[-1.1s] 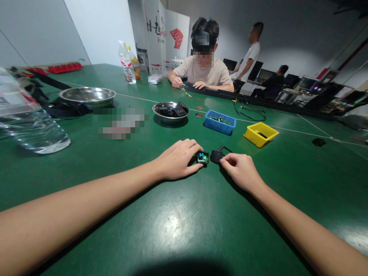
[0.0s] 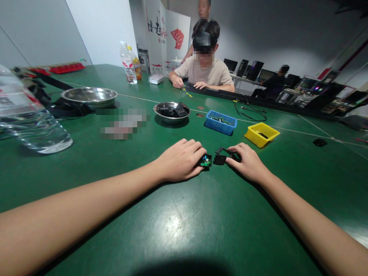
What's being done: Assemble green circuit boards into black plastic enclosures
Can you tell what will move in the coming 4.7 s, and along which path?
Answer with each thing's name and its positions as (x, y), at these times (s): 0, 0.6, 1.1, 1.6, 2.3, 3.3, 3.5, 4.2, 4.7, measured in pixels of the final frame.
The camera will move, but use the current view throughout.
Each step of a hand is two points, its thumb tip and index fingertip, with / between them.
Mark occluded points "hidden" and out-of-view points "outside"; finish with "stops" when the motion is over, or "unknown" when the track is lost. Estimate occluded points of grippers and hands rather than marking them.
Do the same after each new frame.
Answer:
flat black square cover plate: (220, 159) (219, 160) (219, 149) (222, 150) stops
black plastic enclosure frame: (227, 153) (222, 155) (222, 153) (209, 163) stops
left hand: (203, 167)/(202, 158) (203, 167)/(201, 157) (202, 165)/(203, 153) (203, 169)/(207, 156) (207, 175)/(209, 160) (207, 172)/(206, 159) (207, 172)/(204, 161) stops
right hand: (225, 158)/(226, 152) (226, 163)/(226, 151) (223, 159)/(225, 153) (217, 172)/(215, 163) (216, 173)/(214, 163) (214, 173)/(212, 158) stops

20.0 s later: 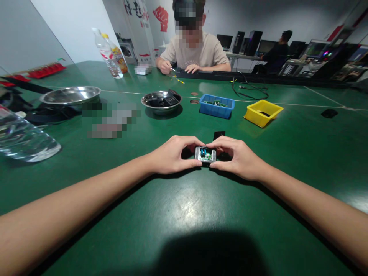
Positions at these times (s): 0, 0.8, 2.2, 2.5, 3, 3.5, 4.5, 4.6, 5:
left hand: (202, 165)/(206, 150) (202, 166)/(206, 152) (201, 163)/(201, 159) (201, 163)/(198, 160) (199, 164)/(195, 164) (200, 162)/(198, 160) (199, 159)/(204, 146) stops
right hand: (211, 166)/(204, 150) (213, 166)/(207, 154) (212, 165)/(213, 163) (212, 162)/(210, 163) (211, 161)/(211, 165) (212, 160)/(211, 161) (207, 161)/(203, 147) (208, 162)/(204, 149) (207, 163)/(205, 150)

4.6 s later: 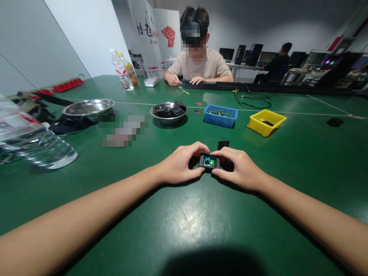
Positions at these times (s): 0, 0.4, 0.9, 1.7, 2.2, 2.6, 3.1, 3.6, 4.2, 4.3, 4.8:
green circuit board in black base: (209, 162) (210, 162) (211, 162) (211, 162) (211, 161) (213, 155) (215, 158) (215, 159) (214, 167) stops
black plastic enclosure frame: (209, 162) (210, 162) (211, 162) (211, 162) (210, 162) (212, 155) (214, 158) (214, 159) (213, 167) stops
left hand: (204, 169)/(210, 155) (205, 169)/(211, 156) (206, 165)/(211, 157) (207, 169)/(211, 158) (205, 171)/(208, 161) (213, 162)/(211, 157) (214, 166)/(213, 159) (214, 166)/(214, 161) (210, 179)/(211, 160) (208, 176)/(209, 162) (208, 180)/(208, 165)
right hand: (213, 171)/(209, 158) (213, 173)/(210, 159) (213, 173)/(210, 160) (214, 174)/(211, 160) (213, 171)/(210, 159) (213, 168)/(211, 155) (212, 168)/(210, 159) (212, 169)/(209, 159) (212, 177)/(208, 163) (213, 177)/(209, 162) (217, 182)/(213, 166)

